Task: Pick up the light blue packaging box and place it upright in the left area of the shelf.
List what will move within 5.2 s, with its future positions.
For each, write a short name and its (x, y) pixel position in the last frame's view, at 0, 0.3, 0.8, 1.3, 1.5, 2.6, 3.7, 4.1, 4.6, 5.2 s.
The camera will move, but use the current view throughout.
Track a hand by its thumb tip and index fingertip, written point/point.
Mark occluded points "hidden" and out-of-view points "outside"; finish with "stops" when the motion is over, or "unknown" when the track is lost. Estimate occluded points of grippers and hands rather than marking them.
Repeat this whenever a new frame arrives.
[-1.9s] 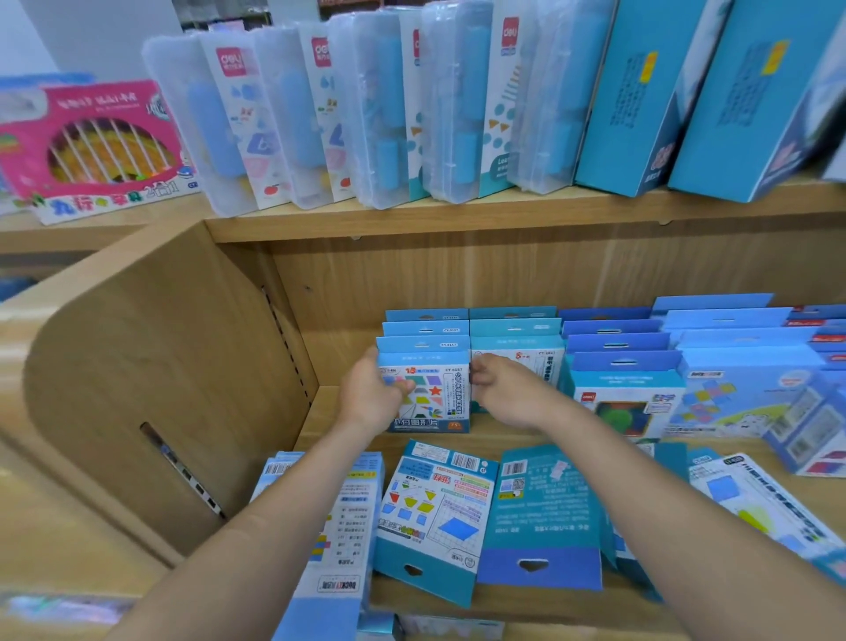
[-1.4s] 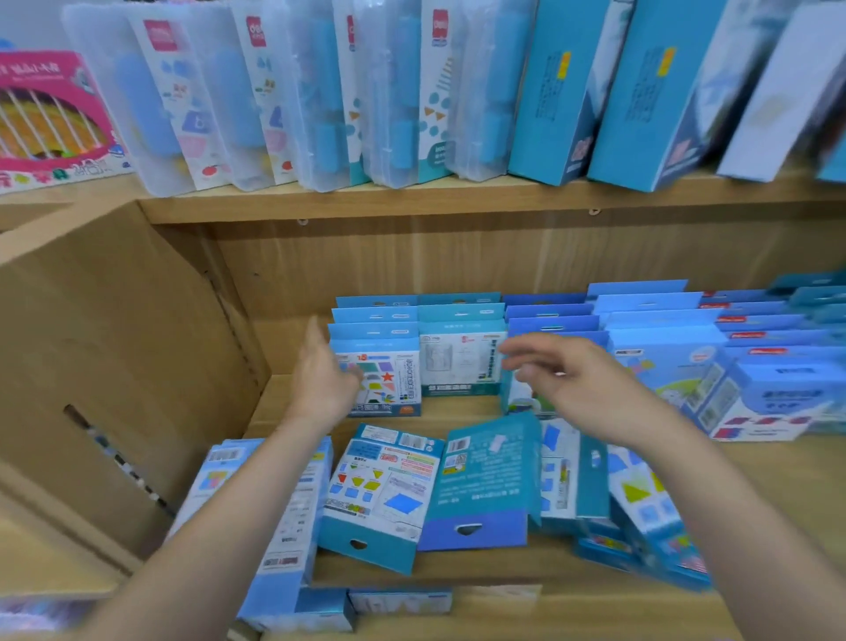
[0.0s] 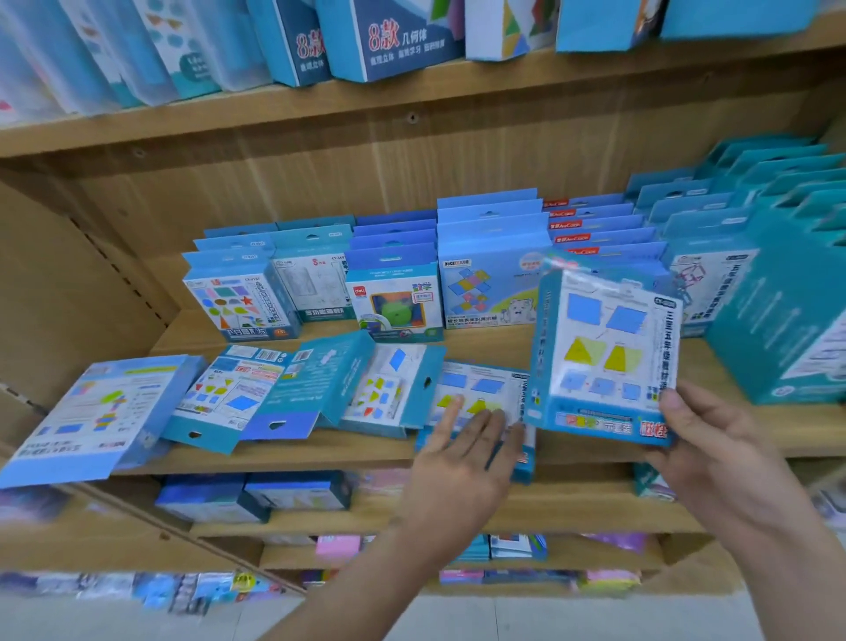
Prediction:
teal and white geometry box: (605, 354) (621, 354) (492, 349) (383, 336) (302, 309) (53, 364) (89, 326) (45, 328) (88, 322) (118, 315)
teal and white geometry box: (478, 412) (478, 412) (478, 412) (539, 409) (550, 337) (163, 230) (126, 245) (142, 248) (175, 268) (162, 264)
left hand: (493, 468)/(508, 432) (551, 473)/(559, 433) (448, 379)/(437, 337) (357, 376)/(330, 341) (282, 358)/(255, 325) (34, 407)/outside (69, 323)/(36, 296) (39, 352)/outside (41, 360)/(11, 292) (60, 353)/(42, 286)
right hand: (657, 395)/(622, 372) (676, 414)/(658, 383) (603, 381)/(592, 397) (559, 411)/(565, 410) (562, 354)/(568, 342) (112, 257)/(132, 236) (77, 256)/(86, 231) (113, 245)/(120, 219) (184, 260)/(172, 226) (175, 262)/(156, 252)

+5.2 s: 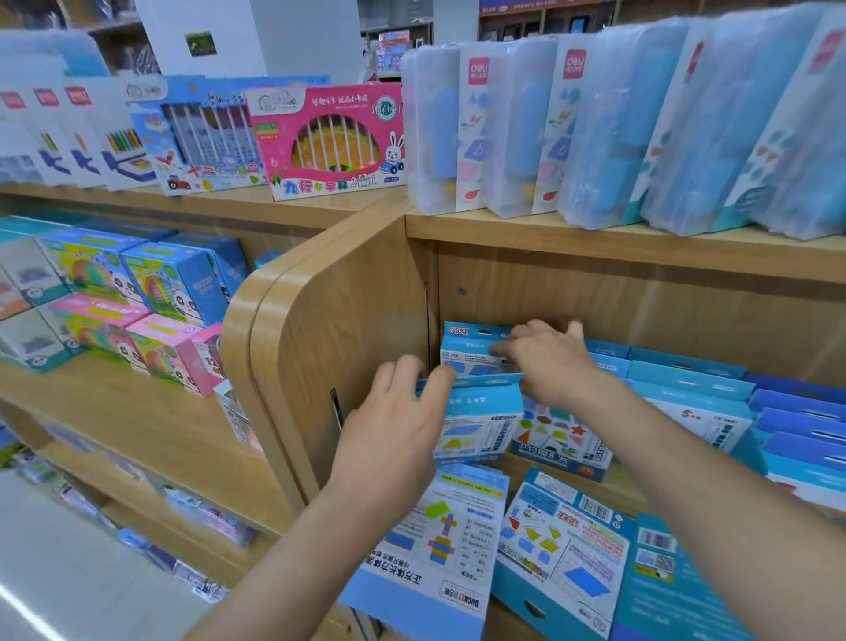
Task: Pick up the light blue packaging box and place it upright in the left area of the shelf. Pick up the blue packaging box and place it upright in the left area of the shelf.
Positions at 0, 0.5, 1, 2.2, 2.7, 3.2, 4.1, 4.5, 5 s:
teal and white geometry box: (473, 420) (488, 390) (490, 391) (475, 364) stops
teal and white geometry box: (473, 349) (488, 328) stops
left hand: (420, 451)/(438, 380) (450, 387)/(456, 336) (463, 374)/(475, 330) (540, 406)/(532, 385) (544, 407)/(517, 370) outside outside outside outside
right hand: (514, 363)/(488, 342) (558, 352)/(540, 316) (590, 406)/(568, 342) (603, 450)/(601, 418) (654, 467)/(671, 418) outside outside outside outside

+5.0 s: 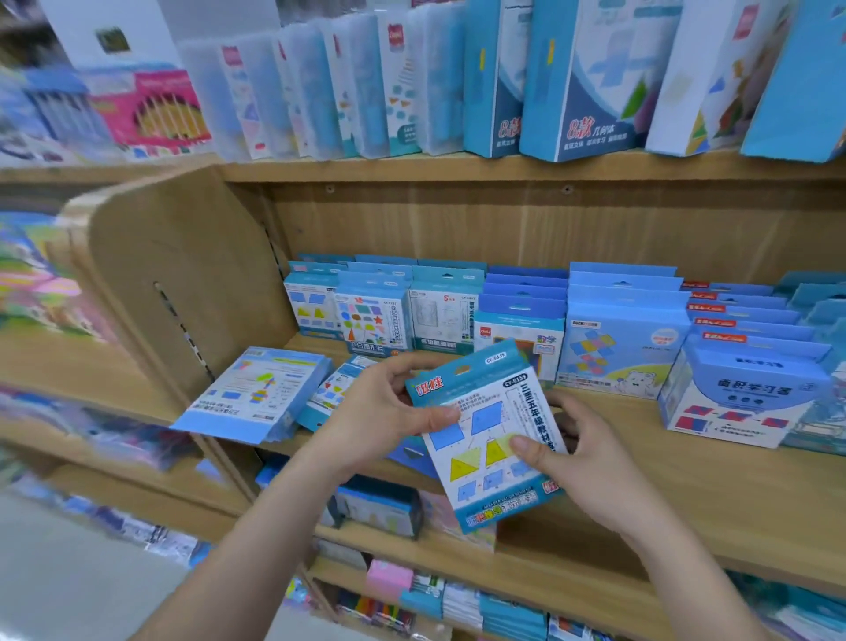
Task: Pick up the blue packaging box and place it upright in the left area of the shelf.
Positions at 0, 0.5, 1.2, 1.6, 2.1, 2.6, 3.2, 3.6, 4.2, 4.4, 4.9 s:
teal and white geometry box: (488, 435) (303, 298) (308, 308) (318, 310) (314, 309) (308, 312) stops
light blue box with bear: (255, 393) (255, 393) (255, 393) (255, 393) (255, 393) (255, 393) (247, 365) (276, 313) (307, 327) (342, 325) (541, 396)
left hand: (460, 414)/(452, 369) (270, 295)/(267, 247) (270, 319)/(276, 268) (302, 307)/(295, 278) (302, 297)/(283, 274) (256, 337)/(269, 324) (209, 377)/(245, 365) (234, 348)/(218, 303) (269, 354)/(256, 315) (304, 346)/(296, 311) (494, 418)/(489, 372)
right hand: (507, 443)/(521, 402) (310, 300)/(302, 256) (310, 303)/(322, 267) (319, 303)/(330, 262) (321, 301)/(329, 266) (293, 317)/(293, 290) (257, 408)/(246, 360) (305, 299)/(311, 289) (338, 301)/(348, 295) (360, 293)/(394, 293) (576, 371)/(607, 326)

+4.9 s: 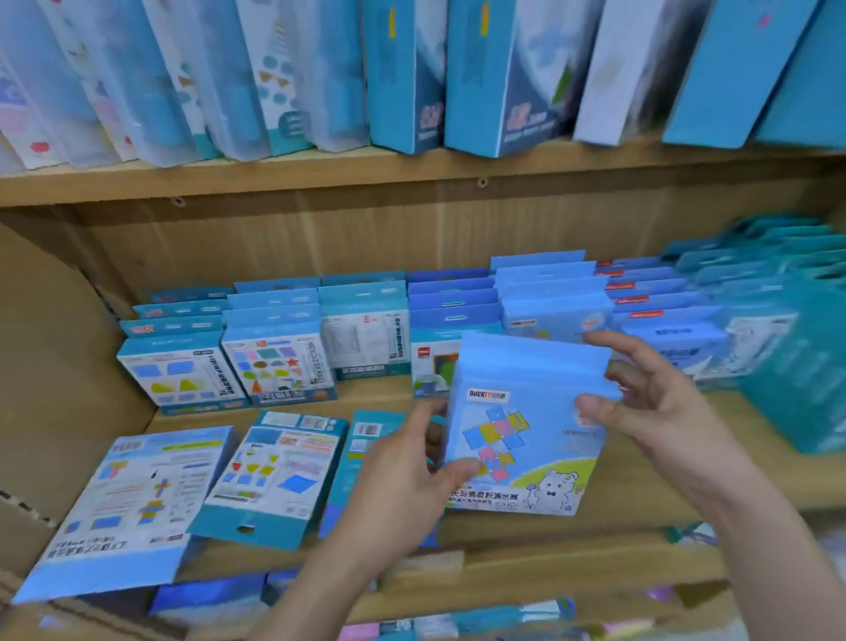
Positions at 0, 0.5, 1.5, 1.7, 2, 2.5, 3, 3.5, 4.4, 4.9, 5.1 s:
light blue box with bear: (526, 426) (580, 397) (554, 346) (555, 346) (555, 345) (561, 351) stops
teal Deli box with blue tab: (360, 469) (360, 469) (360, 469) (360, 469) (360, 469) (360, 469) (387, 475) (426, 460) (388, 456) (456, 405) (457, 387)
left hand: (478, 461)/(463, 411) (553, 425)/(537, 390) (519, 351)/(519, 287) (519, 350)/(519, 285) (517, 350)/(519, 283) (459, 424)/(457, 420) (288, 555)/(323, 525) (340, 494)/(314, 429) (335, 482)/(330, 441) (432, 413)/(425, 377) (428, 391)/(418, 368)
right hand: (571, 398)/(579, 336) (630, 382)/(613, 328) (597, 330)/(590, 276) (600, 325)/(595, 272) (606, 326)/(598, 274) (547, 362)/(529, 326) (396, 564)/(370, 467) (440, 405)/(433, 413) (404, 455)/(400, 412) (466, 400)/(460, 355) (502, 379)/(508, 332)

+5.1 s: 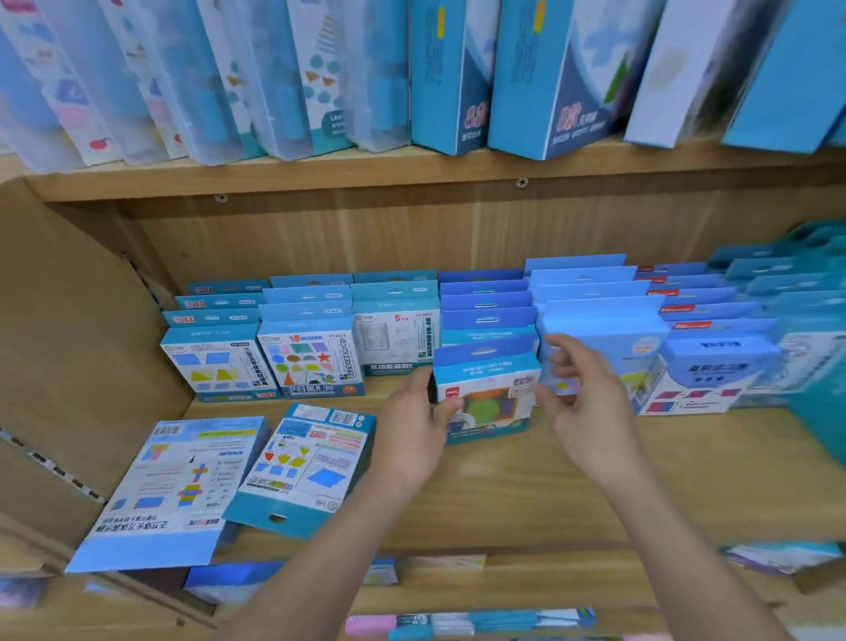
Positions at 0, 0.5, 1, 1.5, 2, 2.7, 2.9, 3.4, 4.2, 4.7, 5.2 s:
teal and white geometry box: (303, 467) (303, 467) (303, 467) (312, 464) (310, 442) (344, 425) (341, 427) (370, 441) (391, 492) stops
light blue box with bear: (174, 490) (174, 490) (174, 490) (174, 490) (174, 490) (174, 490) (191, 484) (203, 446) (323, 356) (614, 374) (586, 383)
teal Deli box with blue tab: (486, 391) (499, 373) (501, 375) (482, 379) stops
left hand: (457, 393)/(447, 370) (464, 388)/(450, 361) (472, 388)/(449, 353) (286, 545)/(324, 468) (272, 405)/(259, 370) (273, 488)/(264, 439) (192, 593)/(209, 488) (130, 436)/(109, 472) (251, 300)/(245, 332) (638, 310)/(602, 325) (584, 379)/(560, 317)
right hand: (534, 385)/(542, 338) (541, 395)/(530, 367) (549, 402)/(554, 424) (385, 475)/(364, 457) (325, 446)/(325, 407) (368, 414)/(367, 391) (366, 417)/(364, 395) (387, 418)/(399, 399) (445, 466)/(464, 434) (662, 429)/(680, 385) (652, 412)/(648, 399)

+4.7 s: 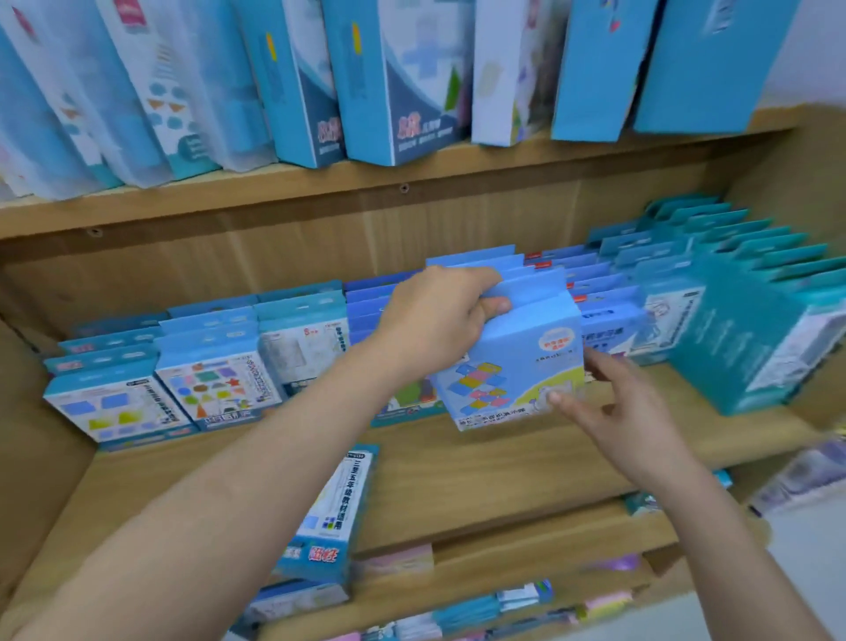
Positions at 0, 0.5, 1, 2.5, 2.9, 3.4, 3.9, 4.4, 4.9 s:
light blue box with colorful shapes: (221, 383) (221, 383) (221, 383) (221, 383) (221, 383) (221, 383) (202, 387) (215, 385) (205, 386)
teal and white geometry box: (328, 515) (328, 515) (328, 515) (303, 498) (179, 489) (97, 433) (117, 417) stops
light blue box with bear: (509, 354) (498, 368) (499, 363) (508, 375) stops
left hand: (503, 292)/(470, 309) (479, 363)/(451, 309) (465, 386)/(464, 330) (335, 554)/(250, 486) (200, 565)/(89, 495) (98, 469)/(13, 417) (113, 431)/(66, 381) (115, 430)/(70, 378) (110, 443)/(69, 398)
right hand: (547, 397)/(559, 355) (552, 384)/(548, 373) (551, 373)/(557, 363) (345, 481)/(360, 473) (222, 483)/(244, 429) (135, 435)/(130, 391) (210, 389)/(190, 356) (244, 381)/(219, 352) (235, 376)/(220, 350)

